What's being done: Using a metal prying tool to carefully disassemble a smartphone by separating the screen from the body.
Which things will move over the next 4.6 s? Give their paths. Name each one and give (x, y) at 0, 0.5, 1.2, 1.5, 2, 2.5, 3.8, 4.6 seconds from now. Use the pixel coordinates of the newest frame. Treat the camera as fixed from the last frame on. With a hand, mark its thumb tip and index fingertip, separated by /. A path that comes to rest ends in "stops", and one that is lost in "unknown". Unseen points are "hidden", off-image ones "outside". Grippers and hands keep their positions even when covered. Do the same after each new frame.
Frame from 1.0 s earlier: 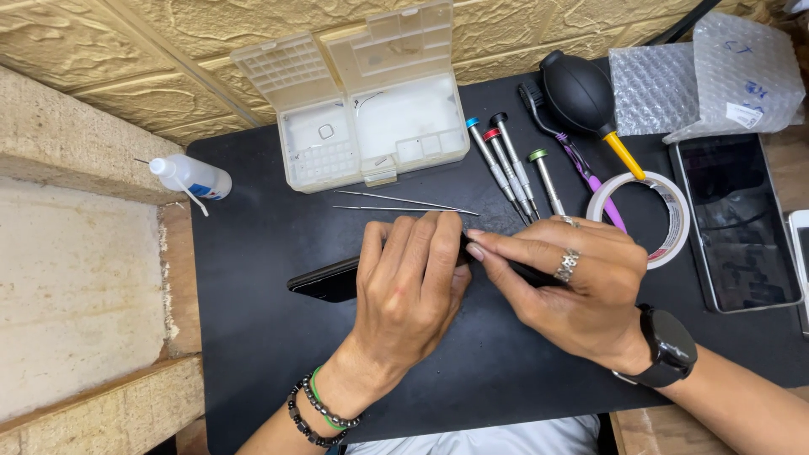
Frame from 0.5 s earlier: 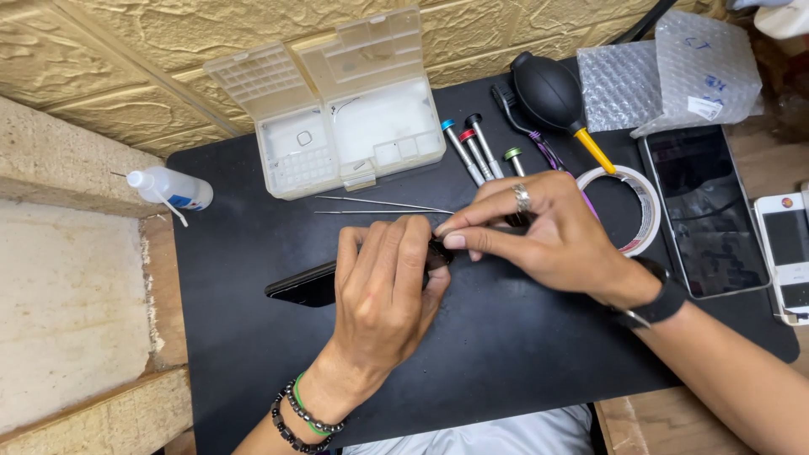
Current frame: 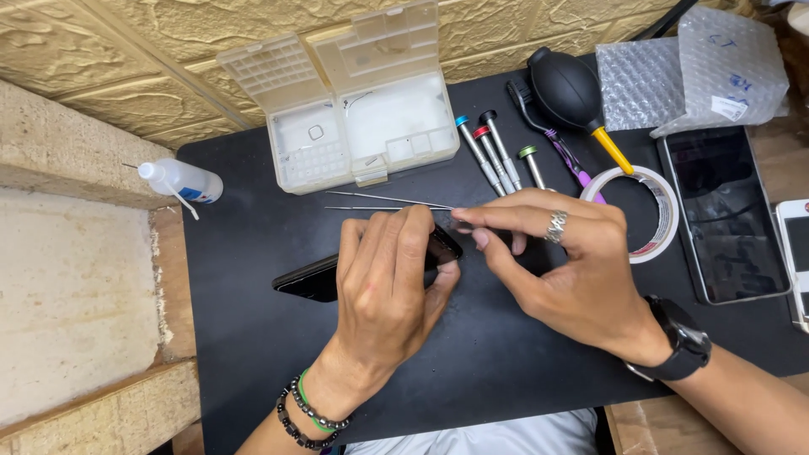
thin flat metal prying tool: (496, 227) (505, 261) (503, 282) (500, 257) (498, 267) (497, 269) (501, 224) (514, 267)
left hand: (454, 250)/(430, 213) (442, 234)/(433, 212) (448, 244)/(436, 213) (426, 236)/(428, 210) (433, 233)/(433, 210) (439, 233)/(432, 209) (438, 229)/(423, 204) (446, 238)/(438, 209)
right hand: (475, 227)/(457, 216) (466, 240)/(470, 236) (460, 246)/(465, 250) (456, 244)/(452, 235) (464, 244)/(465, 240) (463, 246)/(464, 237) (457, 229)/(448, 221) (471, 241)/(471, 232)

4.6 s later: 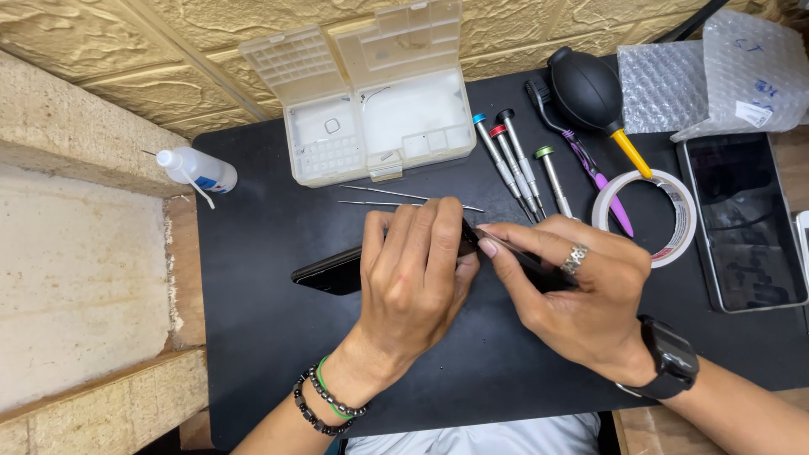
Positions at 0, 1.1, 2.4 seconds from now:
right hand: (488, 238)/(489, 228) (490, 246)/(491, 240) (497, 251)/(493, 245)

